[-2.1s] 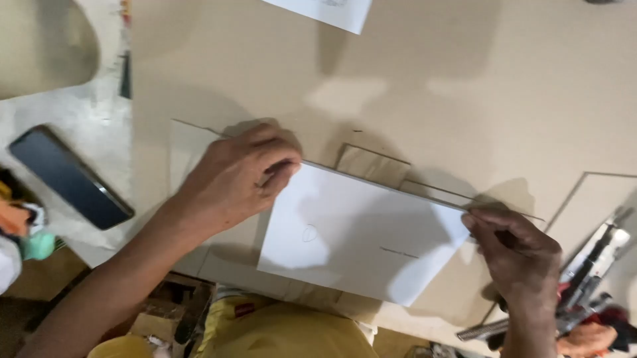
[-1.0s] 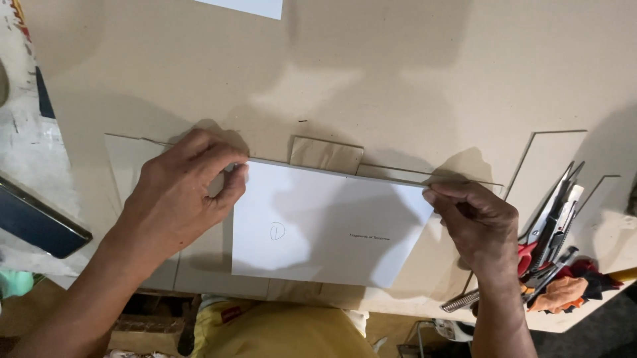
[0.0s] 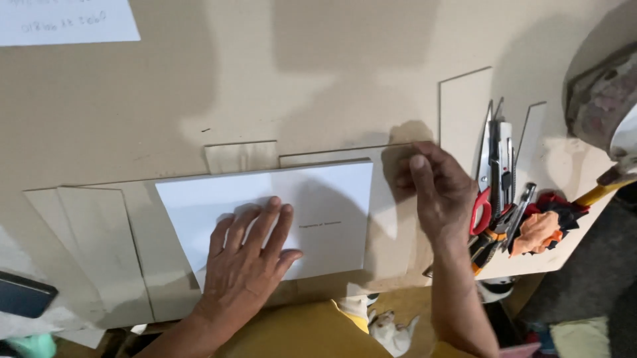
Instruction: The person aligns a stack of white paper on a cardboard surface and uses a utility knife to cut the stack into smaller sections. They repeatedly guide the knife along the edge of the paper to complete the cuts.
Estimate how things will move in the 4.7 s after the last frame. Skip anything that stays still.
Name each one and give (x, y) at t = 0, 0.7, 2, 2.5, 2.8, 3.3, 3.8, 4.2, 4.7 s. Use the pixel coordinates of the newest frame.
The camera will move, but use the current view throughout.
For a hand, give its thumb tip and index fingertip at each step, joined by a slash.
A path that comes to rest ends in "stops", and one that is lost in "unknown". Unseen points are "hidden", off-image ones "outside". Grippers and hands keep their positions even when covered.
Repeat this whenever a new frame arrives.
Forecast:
stack of white printed paper: (274, 221) (283, 227) (274, 236) stops
long cardboard strip: (463, 144) (463, 144) (463, 144) (463, 144) (463, 144) (463, 144) (463, 144) (463, 144) (461, 200)
left hand: (299, 254)/(287, 209) (304, 267)/(309, 222) (296, 292)/(301, 232) (301, 289)/(299, 229) (289, 281)/(295, 227) (277, 287)/(269, 228) (274, 292)/(264, 235) (274, 284)/(260, 234) (278, 283)/(265, 236)
right hand: (420, 164)/(413, 150) (386, 246)/(380, 235) (375, 296)/(372, 298) (357, 277)/(362, 277) (358, 284)/(354, 286) (353, 286)/(351, 286) (447, 244)/(463, 235) (441, 233)/(463, 223) (429, 252)/(469, 238)

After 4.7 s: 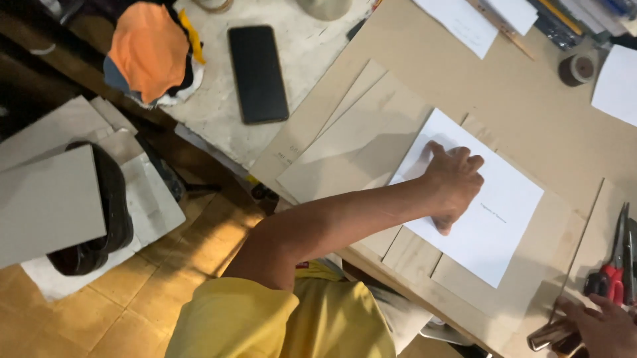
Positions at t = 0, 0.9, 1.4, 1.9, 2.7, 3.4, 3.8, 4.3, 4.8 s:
long cardboard strip: (595, 254) outside (606, 292) (602, 294) (503, 304) (532, 310) (489, 234) (439, 210) (438, 211)
left hand: (443, 238)/(464, 187) (450, 233)/(479, 179) (449, 237)/(472, 182) (453, 239)/(476, 184) (435, 228)/(464, 181) (418, 211)/(434, 170) (417, 209)/(445, 163) (417, 208)/(451, 168) (421, 208)/(459, 170)
right hand: (558, 298)/(593, 300) outside outside/(574, 347) outside/(564, 345) (477, 330)/(474, 297) outside (436, 284)/(473, 278) (383, 259)/(432, 251) (389, 265)/(437, 255)

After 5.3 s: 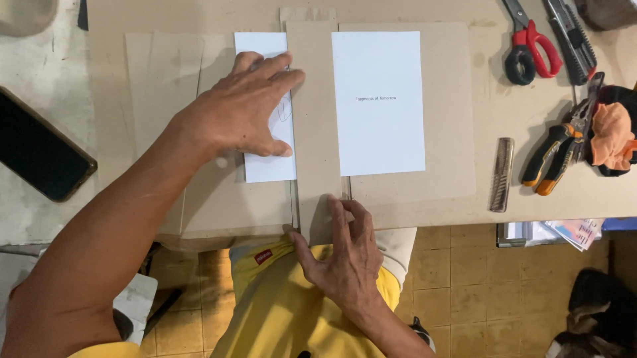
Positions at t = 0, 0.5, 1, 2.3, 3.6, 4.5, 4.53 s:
left hand: (284, 156)/(297, 83) (285, 157)/(297, 81) (285, 157)/(297, 83) (284, 157)/(295, 90) (284, 156)/(297, 83) (286, 158)/(290, 94) (285, 158)/(291, 93)

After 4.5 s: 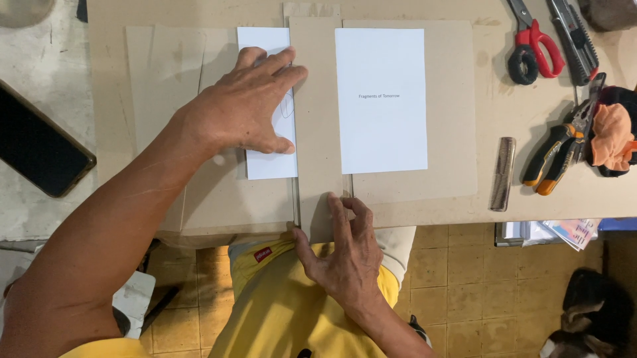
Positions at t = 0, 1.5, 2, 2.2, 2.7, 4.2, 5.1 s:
black utility knife: (574, 40) (574, 40) (574, 40) (574, 40) (574, 40) (578, 6) (416, 162)
left hand: (287, 155)/(294, 88) (288, 153)/(297, 84) (286, 153)/(298, 84) (286, 155)/(299, 81) (329, 159)/(303, 78) (333, 156)/(327, 60) (329, 165)/(323, 70)
right hand: (295, 231)/(332, 195) (294, 233)/(333, 194) (292, 233)/(332, 196) (293, 230)/(332, 195) (296, 230)/(335, 194) (584, 35)/(586, 21) (416, 181)/(421, 148)

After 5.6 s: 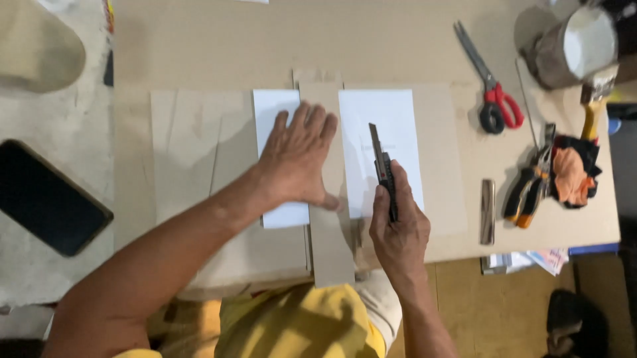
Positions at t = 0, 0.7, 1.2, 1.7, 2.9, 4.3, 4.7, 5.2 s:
black utility knife: (384, 174) (349, 119) (346, 117) (344, 116) (354, 222) (345, 124) (344, 125) (349, 149)
left hand: (338, 211)/(332, 121) (336, 209)/(330, 119) (336, 213)/(330, 119) (333, 207)/(330, 118) (343, 220)/(332, 117) (328, 207)/(329, 120) (328, 205)/(328, 120) (313, 193)/(329, 117)
right hand: (382, 191)/(397, 163) (354, 144)/(357, 118) (350, 142)/(352, 113) (351, 144)/(351, 113) (354, 255)/(364, 219) (350, 146)/(354, 118) (350, 144)/(352, 114) (355, 171)/(354, 142)

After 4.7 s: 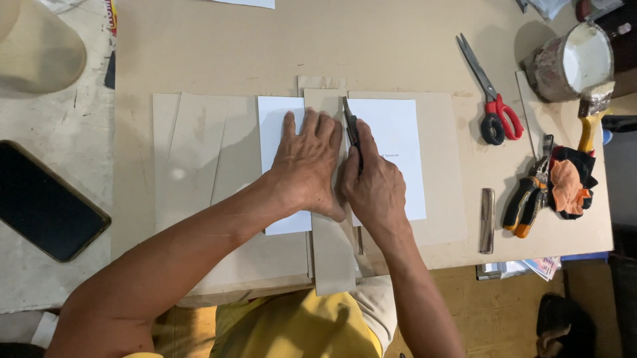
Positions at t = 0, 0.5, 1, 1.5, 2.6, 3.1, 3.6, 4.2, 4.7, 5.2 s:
black utility knife: (353, 135) (355, 159) (359, 210) (362, 266) (440, 256) (408, 228) (391, 172) (356, 131) (351, 129) (351, 135)
white title page half-sheet: hidden (394, 175) (411, 200) (417, 204) (417, 204) (429, 190) (413, 156) stops
left hand: (333, 213)/(333, 127) (318, 201)/(334, 124) (338, 218)/(335, 126) (338, 219)/(334, 128) (336, 217)/(329, 131) (340, 219)/(333, 130) (335, 219)/(337, 128) (333, 216)/(334, 127) stops
right hand: (356, 152)/(358, 121) (361, 179)/(360, 150) (361, 234)/(363, 202) (360, 299)/(371, 263) (415, 253)/(432, 253) (403, 234)/(411, 212) (379, 190)/(396, 155) (359, 144)/(365, 118) (355, 144)/(357, 119) (354, 153)/(355, 126)

